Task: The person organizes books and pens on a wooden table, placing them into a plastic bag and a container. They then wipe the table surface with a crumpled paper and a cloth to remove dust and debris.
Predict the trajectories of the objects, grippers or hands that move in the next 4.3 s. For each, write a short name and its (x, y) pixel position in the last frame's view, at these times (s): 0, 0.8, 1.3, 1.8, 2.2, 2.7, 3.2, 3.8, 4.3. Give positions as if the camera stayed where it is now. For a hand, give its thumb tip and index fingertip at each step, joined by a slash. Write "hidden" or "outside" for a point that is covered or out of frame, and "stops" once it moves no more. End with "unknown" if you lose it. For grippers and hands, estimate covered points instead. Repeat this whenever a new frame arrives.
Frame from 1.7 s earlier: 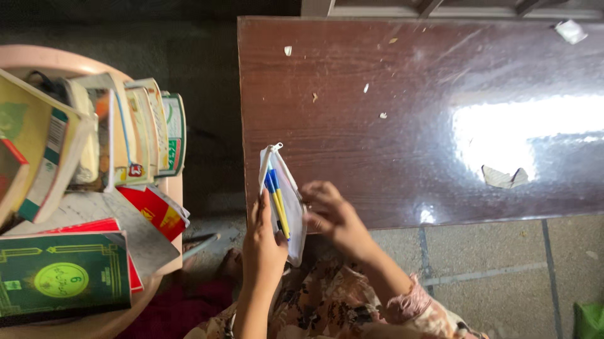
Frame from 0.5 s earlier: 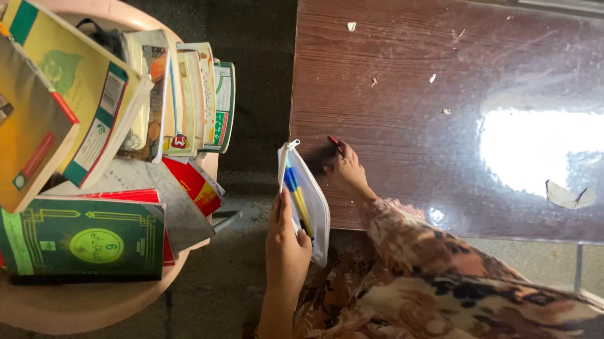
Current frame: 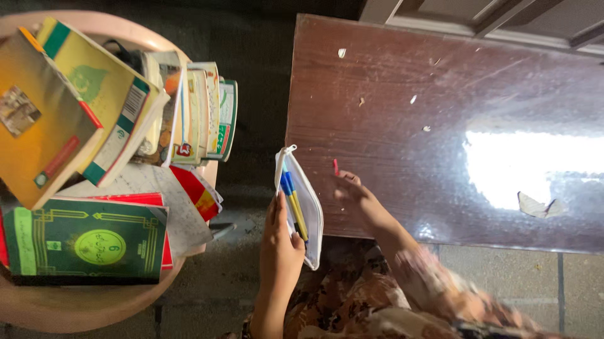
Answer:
translucent zip pouch with pens: (299, 207) (395, 294) (454, 308) outside outside outside outside (61, 105) outside
small red pen: (336, 168) (385, 251) hidden hidden hidden hidden hidden hidden hidden
left hand: (296, 234)/(277, 192) (365, 300)/(358, 252) (459, 328)/(425, 268) outside outside outside outside outside/(11, 130) (85, 208)/(115, 181)
right hand: (338, 194)/(331, 181) (391, 228)/(403, 167) (443, 260)/(436, 220) outside outside outside (123, 235)/(105, 226) (218, 268)/(217, 219) outside/(450, 265)

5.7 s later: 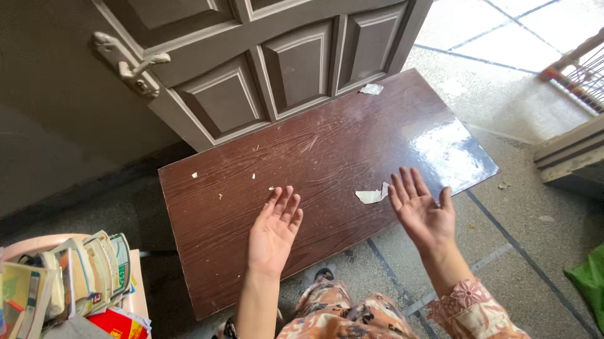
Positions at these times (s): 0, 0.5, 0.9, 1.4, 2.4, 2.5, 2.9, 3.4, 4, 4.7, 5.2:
large torn piece of written paper: (372, 195) (372, 195) (372, 195) (375, 184) (366, 134) (363, 133) (361, 139) (337, 152) (258, 195) (224, 218) (216, 221)
smaller crumpled piece of paper: (371, 89) (371, 89) (371, 89) (371, 89) (371, 89) (371, 89) (377, 80) (340, 115) (255, 187) (219, 210) (213, 213)
left hand: (271, 203)/(281, 191) (309, 203)/(314, 193) (359, 201)/(360, 193) (348, 206)/(347, 201) (369, 155)/(362, 150) (366, 152)/(359, 148) (361, 158)/(356, 155) (346, 168)/(333, 170) (263, 207)/(264, 211) (230, 230)/(232, 234) (223, 233)/(226, 237)
right hand: (448, 186)/(409, 167) (423, 175)/(411, 173) (398, 192)/(392, 196) (383, 185)/(377, 188) (386, 104)/(384, 95) (386, 101)/(382, 91) (380, 99)/(379, 93) (355, 131)/(347, 133) (283, 180)/(278, 183) (274, 186)/(274, 183) (266, 178)/(263, 176)

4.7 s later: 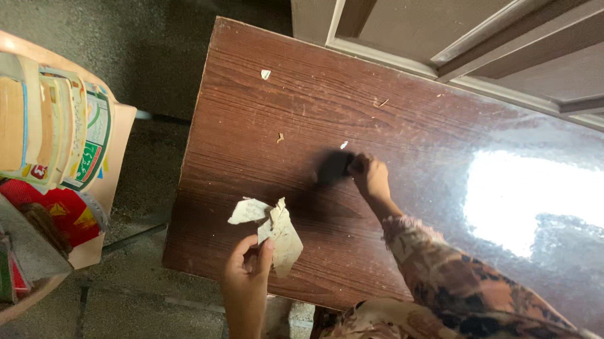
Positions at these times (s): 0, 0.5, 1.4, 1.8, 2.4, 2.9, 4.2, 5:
large torn piece of written paper: (274, 234) (260, 228) (252, 222) (247, 227) (259, 201) (271, 189) outside outside
smaller crumpled piece of paper: (275, 220) (259, 214) (261, 205) (254, 210) (265, 180) (281, 167) outside hidden
left hand: (270, 243)/(268, 240) (258, 238)/(257, 237) (250, 233)/(248, 232) (247, 237)/(245, 238) (257, 214)/(254, 214) (269, 200)/(268, 198) outside outside
right hand: (351, 167)/(354, 164) (349, 145)/(346, 139) (292, 144)/(291, 148) (285, 116)/(291, 107) (285, 97)/(288, 97) (305, 125)/(310, 121) outside outside

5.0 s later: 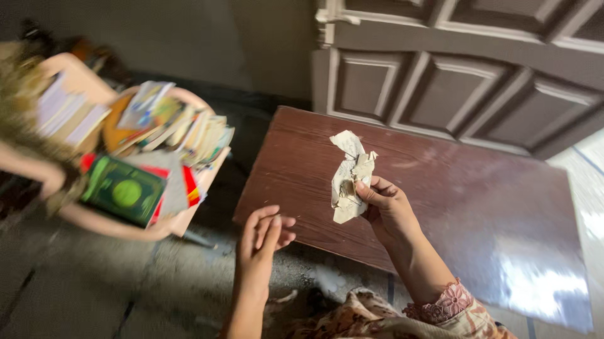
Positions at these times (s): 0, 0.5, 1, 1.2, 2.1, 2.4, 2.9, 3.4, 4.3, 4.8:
large torn piece of written paper: (348, 177) (266, 217) outside outside outside outside outside hidden hidden hidden
smaller crumpled piece of paper: (363, 169) (270, 208) hidden hidden hidden hidden hidden hidden hidden hidden
left hand: (276, 220)/(278, 210) (184, 335)/(192, 321) outside outside outside outside outside unknown
right hand: (362, 185)/(355, 181) (275, 222)/(270, 221) outside outside outside outside outside unknown

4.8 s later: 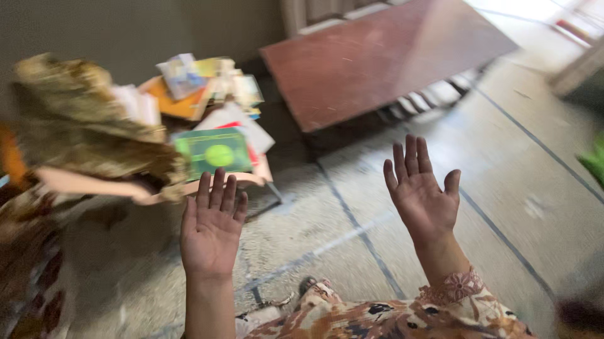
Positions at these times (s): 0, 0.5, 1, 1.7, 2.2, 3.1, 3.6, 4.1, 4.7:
yellow-olive patterned cloth: (90, 122) (90, 122) (90, 122) (60, 103) (138, 74) (358, 125) (419, 75) (412, 17) (397, 5)
left hand: (188, 197)/(207, 174) (72, 228)/(89, 205) (44, 192)/(60, 182) (71, 151)/(24, 150) (148, 122)/(142, 110) (302, 105)/(314, 80) (305, 48)/(314, 39) (292, 3)/outside (304, 3)/(310, 4)
right hand: (458, 169)/(420, 138) (225, 113)/(202, 122) (110, 131)/(105, 124) (85, 91)/(76, 87) (107, 35)/outside (388, 115)/(389, 104) (452, 70)/(458, 58) (435, 20)/(445, 7) (417, 1)/outside

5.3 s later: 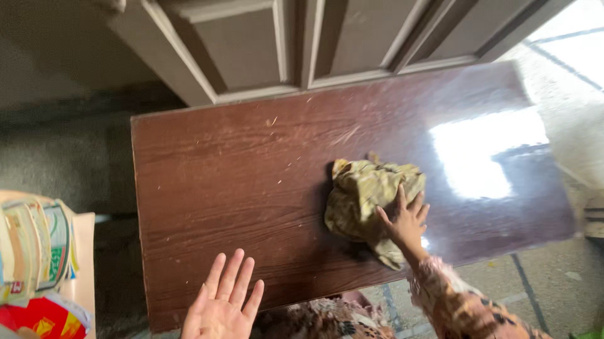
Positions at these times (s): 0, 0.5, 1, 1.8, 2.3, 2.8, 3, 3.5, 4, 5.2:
yellow-olive patterned cloth: (371, 202) (248, 230) (186, 297) (493, 224) (360, 215) (533, 210) (542, 204) (468, 182) (313, 155) (290, 140)
left hand: (203, 288)/(224, 255) outside outside (262, 299)/(280, 274) (331, 261)/(351, 242) (353, 245)/(374, 229) (348, 247)/(370, 231) (291, 259)/(306, 237) (152, 274)/(174, 245) (230, 235)/(246, 211)
right hand: (379, 211)/(403, 188) (256, 252)/(251, 229) (180, 316)/(158, 301) (490, 244)/(489, 235) (368, 255)/(356, 222) (529, 225)/(530, 215) (535, 214)/(555, 196) (424, 189)/(451, 177) (279, 177)/(297, 160) (324, 153)/(316, 136)

